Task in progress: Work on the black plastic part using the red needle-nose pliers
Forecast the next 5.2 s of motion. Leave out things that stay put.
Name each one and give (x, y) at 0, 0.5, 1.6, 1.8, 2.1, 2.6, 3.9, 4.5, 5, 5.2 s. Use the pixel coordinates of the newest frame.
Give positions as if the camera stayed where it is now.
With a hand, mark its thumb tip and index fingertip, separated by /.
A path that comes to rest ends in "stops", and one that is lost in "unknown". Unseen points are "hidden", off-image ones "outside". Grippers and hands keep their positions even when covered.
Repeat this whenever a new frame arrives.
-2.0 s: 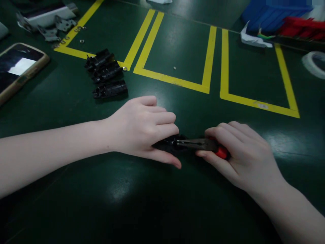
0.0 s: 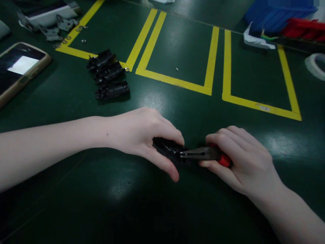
red needle-nose pliers: (215, 155) (217, 165) (213, 149) (213, 146) (216, 144) (215, 146) (218, 140) (219, 141) (219, 143) (228, 140)
black plastic part: (170, 150) (170, 159) (178, 141) (177, 139) (176, 136) (179, 155) (172, 132) (173, 131) (172, 136) (173, 137)
left hand: (173, 180)/(177, 158) (167, 197)/(198, 162) (189, 161)/(205, 118) (185, 149)/(196, 126) (183, 148)/(189, 128) (177, 140)/(194, 138) (171, 137)/(194, 114) (179, 141)/(188, 123) (183, 155)/(185, 131) (187, 157)/(182, 138)
right hand: (198, 159)/(204, 147) (201, 178)/(202, 154) (197, 151)/(205, 144) (197, 150)/(206, 143) (199, 146)/(210, 141) (196, 150)/(208, 142) (203, 140)/(214, 140) (202, 142)/(214, 141) (201, 145)/(210, 140) (211, 140)/(216, 135)

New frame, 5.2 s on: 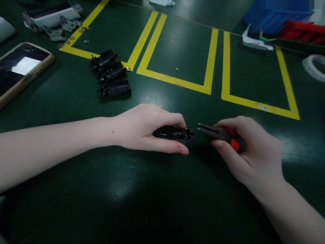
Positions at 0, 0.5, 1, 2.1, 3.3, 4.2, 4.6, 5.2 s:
red needle-nose pliers: (227, 137) (219, 140) (218, 142) (219, 142) (218, 142) (207, 138) (222, 117) (212, 119)
black plastic part: (174, 134) (170, 136) (170, 138) (171, 136) (172, 133) (161, 142) (163, 145) (164, 142)
left hand: (187, 153)/(182, 135) (184, 158)/(181, 143) (182, 160)/(179, 144) (182, 153)/(179, 135) (181, 154)/(185, 138) (167, 160)/(175, 141) (164, 154)/(184, 143) (160, 140)/(189, 146)
right hand: (211, 137)/(216, 133) (202, 144)/(209, 131) (200, 145)/(207, 134) (200, 143)/(212, 133) (200, 146)/(210, 138) (190, 143)/(199, 128) (205, 120)/(215, 107) (210, 118)/(217, 110)

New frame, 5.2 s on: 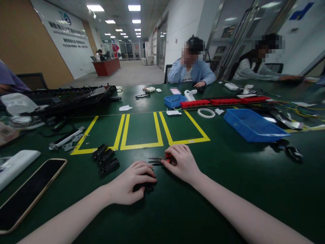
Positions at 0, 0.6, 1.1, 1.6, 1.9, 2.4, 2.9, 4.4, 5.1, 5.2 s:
red needle-nose pliers: (167, 160) (169, 159) (177, 158) (169, 161) (164, 168) (161, 171) (164, 177) (161, 178) (162, 181) (163, 180)
black plastic part: (145, 186) (145, 185) (140, 175) (137, 169) (133, 173) (133, 177) (133, 178) (135, 176) (135, 178) (135, 179)
left hand: (143, 186)/(160, 182) (152, 194)/(156, 183) (146, 190)/(148, 158) (144, 181)/(146, 156) (142, 182)/(144, 162) (140, 188)/(142, 164) (142, 191)/(143, 169) (143, 188)/(145, 159) (144, 191)/(146, 165) (144, 190)/(146, 168)
right hand: (165, 160)/(167, 154) (170, 164)/(173, 152) (179, 157)/(175, 150) (171, 159)/(167, 150) (169, 164)/(162, 157) (165, 167)/(159, 159) (165, 175)/(161, 168) (163, 177)/(160, 170) (161, 179)/(160, 174) (162, 178)/(161, 174)

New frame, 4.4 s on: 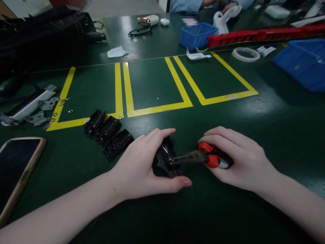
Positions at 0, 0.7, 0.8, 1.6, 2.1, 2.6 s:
red needle-nose pliers: (206, 156) (207, 159) (209, 159) (206, 155) (204, 149) (232, 133)
left hand: (190, 181)/(176, 131) (192, 183)/(177, 139) (193, 184)/(178, 144) (195, 185)/(179, 135) stops
right hand: (207, 154)/(202, 145) (203, 157)/(203, 150) (205, 155)/(204, 150) (203, 155)/(202, 148) (200, 155)/(203, 141) (215, 140)/(213, 128)

